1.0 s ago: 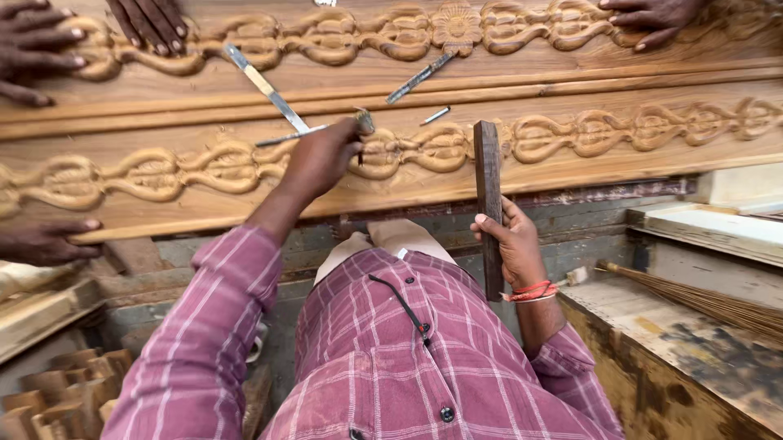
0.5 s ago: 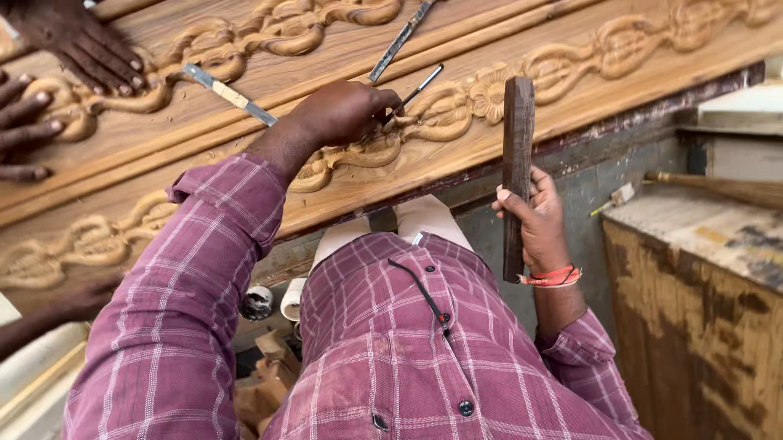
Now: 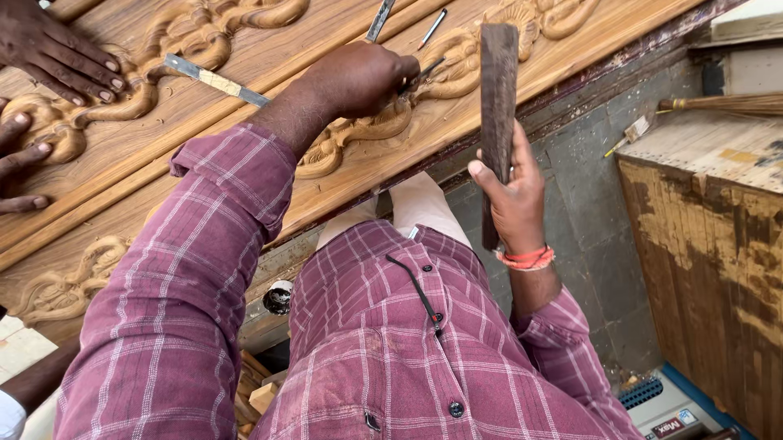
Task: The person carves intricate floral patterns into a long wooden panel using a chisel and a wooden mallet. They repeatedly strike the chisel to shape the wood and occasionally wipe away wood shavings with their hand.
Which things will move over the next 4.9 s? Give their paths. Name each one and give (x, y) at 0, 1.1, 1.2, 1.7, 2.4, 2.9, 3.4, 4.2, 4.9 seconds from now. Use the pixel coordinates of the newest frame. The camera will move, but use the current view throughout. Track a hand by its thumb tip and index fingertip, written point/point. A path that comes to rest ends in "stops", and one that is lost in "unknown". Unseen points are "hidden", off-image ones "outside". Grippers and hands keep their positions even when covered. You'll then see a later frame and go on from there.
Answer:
dark wooden mallet stick: (497, 132) (470, 114) (493, 109) (470, 110) (481, 107) (468, 116) (485, 129) (456, 110) (463, 109)
thin dark metal carving chisel: (418, 77) (415, 88) (419, 87) (416, 87) (411, 88) (418, 93) (416, 73) (412, 82) (410, 91)
right hand: (473, 164)/(507, 119) (447, 157)/(502, 110) (453, 153)/(511, 110) (450, 154)/(507, 108) (442, 155)/(499, 105) (441, 156)/(491, 109) (456, 158)/(501, 113) (437, 153)/(491, 101) (436, 152)/(489, 99)

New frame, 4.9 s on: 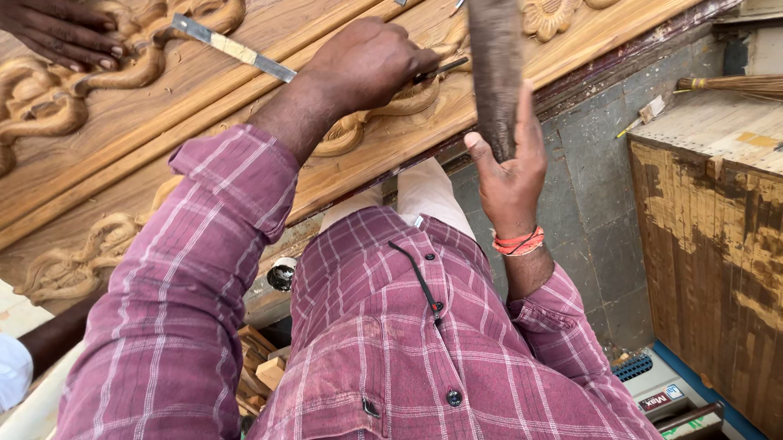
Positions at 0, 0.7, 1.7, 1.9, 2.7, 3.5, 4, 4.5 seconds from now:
dark wooden mallet stick: (497, 92) (498, 106) (281, 178) (231, 239) (261, 174) (279, 167) (291, 158) (302, 154)
thin dark metal carving chisel: (437, 70) (437, 52) (311, 163) (315, 164) (314, 157) (320, 157) (317, 156) hidden
left hand: (405, 66)/(423, 63) (393, 66)/(415, 55) (322, 156)/(306, 160) (324, 156)/(307, 163) (324, 149)/(310, 156) (324, 148)/(306, 154) (323, 147)/(310, 153) (324, 147)/(320, 154)
right hand: (464, 137)/(525, 82) (480, 140)/(512, 95) (342, 197)/(266, 143) (296, 224)/(205, 215) (267, 190)/(212, 203) (281, 166)/(219, 186) (303, 153)/(234, 177) (317, 155)/(243, 174)

